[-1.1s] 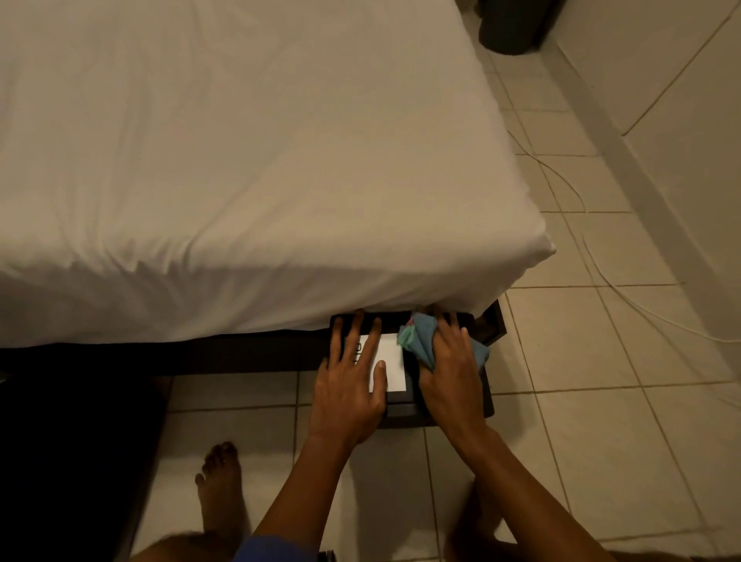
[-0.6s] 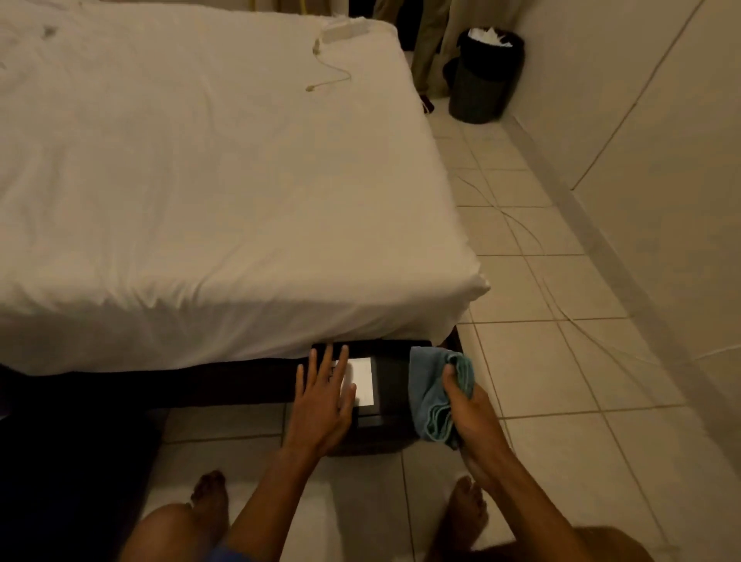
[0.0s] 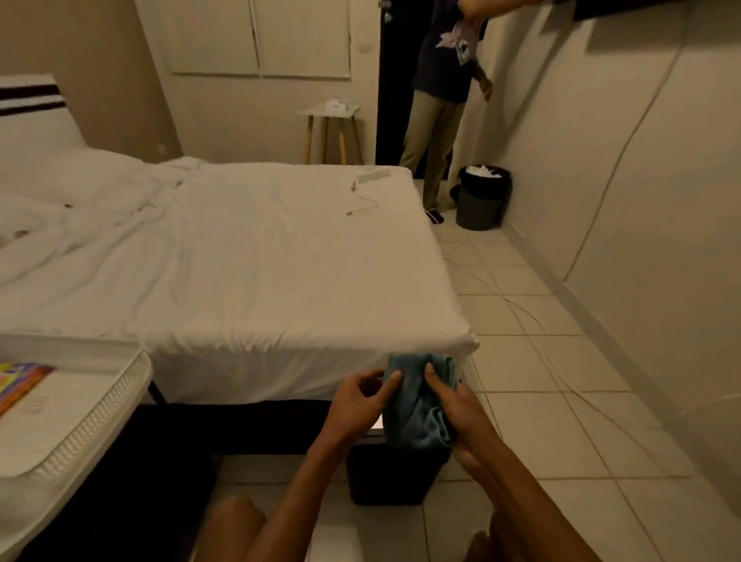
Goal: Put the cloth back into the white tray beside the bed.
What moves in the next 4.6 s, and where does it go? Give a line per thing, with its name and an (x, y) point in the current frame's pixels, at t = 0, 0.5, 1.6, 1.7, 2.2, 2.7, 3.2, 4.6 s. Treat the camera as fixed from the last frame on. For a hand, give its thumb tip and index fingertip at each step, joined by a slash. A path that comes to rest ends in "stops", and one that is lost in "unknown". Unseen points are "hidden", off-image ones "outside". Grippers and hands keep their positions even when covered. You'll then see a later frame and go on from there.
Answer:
blue-green cleaning cloth: (418, 401) (356, 393) (49, 369) (49, 387) (71, 413) (66, 420) (61, 409) (82, 408)
left hand: (397, 378)/(405, 378) (320, 353)/(324, 361) (23, 340)/(25, 350) (33, 356)/(33, 370) (54, 408)/(40, 405) (51, 404)/(27, 432) (37, 395)/(42, 413) (69, 419)/outside
right hand: (423, 367)/(416, 371) (376, 347)/(370, 345) (64, 341)/(79, 338) (64, 355)/(82, 351) (92, 384)/(102, 376) (86, 386)/(97, 382) (49, 378)/(69, 376) (99, 388)/(104, 366)

